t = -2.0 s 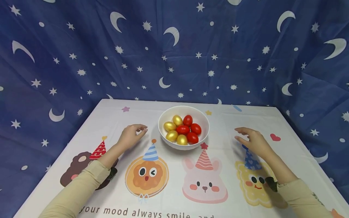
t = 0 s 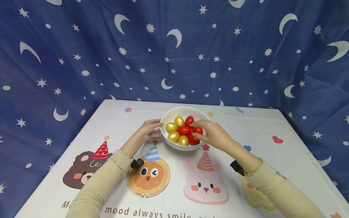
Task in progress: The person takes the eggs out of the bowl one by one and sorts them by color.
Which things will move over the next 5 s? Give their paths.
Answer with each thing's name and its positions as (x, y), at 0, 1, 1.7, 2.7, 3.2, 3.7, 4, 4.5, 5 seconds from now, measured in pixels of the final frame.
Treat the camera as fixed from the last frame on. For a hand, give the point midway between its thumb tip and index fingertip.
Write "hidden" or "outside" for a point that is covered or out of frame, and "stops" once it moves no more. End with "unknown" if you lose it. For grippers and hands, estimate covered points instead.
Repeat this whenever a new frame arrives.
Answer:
right hand: (191, 132) (183, 123) (174, 119) (169, 124) (169, 128) (168, 125) (169, 124) (170, 124) (171, 125)

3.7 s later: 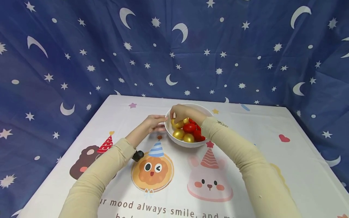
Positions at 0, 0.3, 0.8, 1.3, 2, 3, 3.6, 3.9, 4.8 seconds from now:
golden egg: (177, 124) (178, 122) (179, 123) (181, 124) (190, 124) (206, 127) (221, 128) (223, 126) (224, 125)
right hand: (173, 122) (173, 120) (174, 121) (176, 121) (184, 121) (201, 123) (217, 123) (219, 122) (221, 119)

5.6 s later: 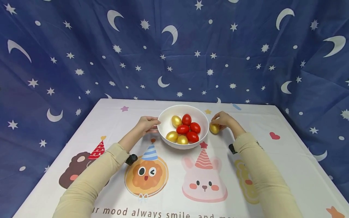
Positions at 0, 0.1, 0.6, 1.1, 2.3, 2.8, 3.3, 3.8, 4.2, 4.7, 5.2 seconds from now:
right hand: (211, 122) (211, 122) (210, 122) (211, 121) (209, 114) (205, 114) (196, 113) (187, 112) (181, 114) (178, 114) (175, 116)

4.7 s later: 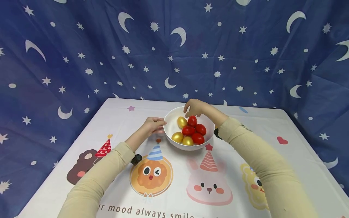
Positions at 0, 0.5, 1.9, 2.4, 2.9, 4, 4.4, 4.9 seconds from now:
golden egg: (182, 122) (182, 122) (177, 127) (177, 125) (183, 123) (201, 122) (212, 123) (226, 126)
right hand: (184, 115) (181, 117) (174, 127) (173, 125) (180, 123) (197, 122) (208, 122) (221, 124)

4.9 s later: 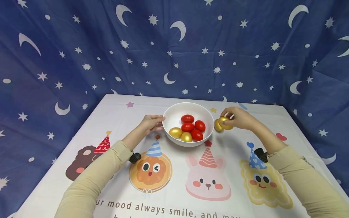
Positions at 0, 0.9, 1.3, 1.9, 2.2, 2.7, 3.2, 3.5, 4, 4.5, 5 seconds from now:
right hand: (221, 121) (227, 119) (227, 122) (227, 123) (227, 122) (229, 121) (227, 117) (221, 114) (208, 115) (201, 114) (192, 118)

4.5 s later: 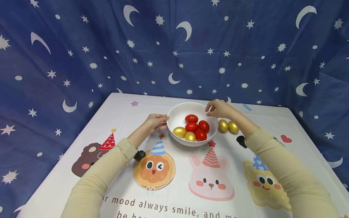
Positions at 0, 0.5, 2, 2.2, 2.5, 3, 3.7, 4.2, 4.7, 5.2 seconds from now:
golden egg: (180, 132) (180, 132) (180, 132) (180, 132) (179, 133) (179, 132) (180, 130) (181, 126) (183, 125) (187, 124)
right hand: (206, 114) (196, 117) (176, 128) (176, 130) (176, 132) (176, 132) (177, 129) (178, 126) (180, 124) (183, 123)

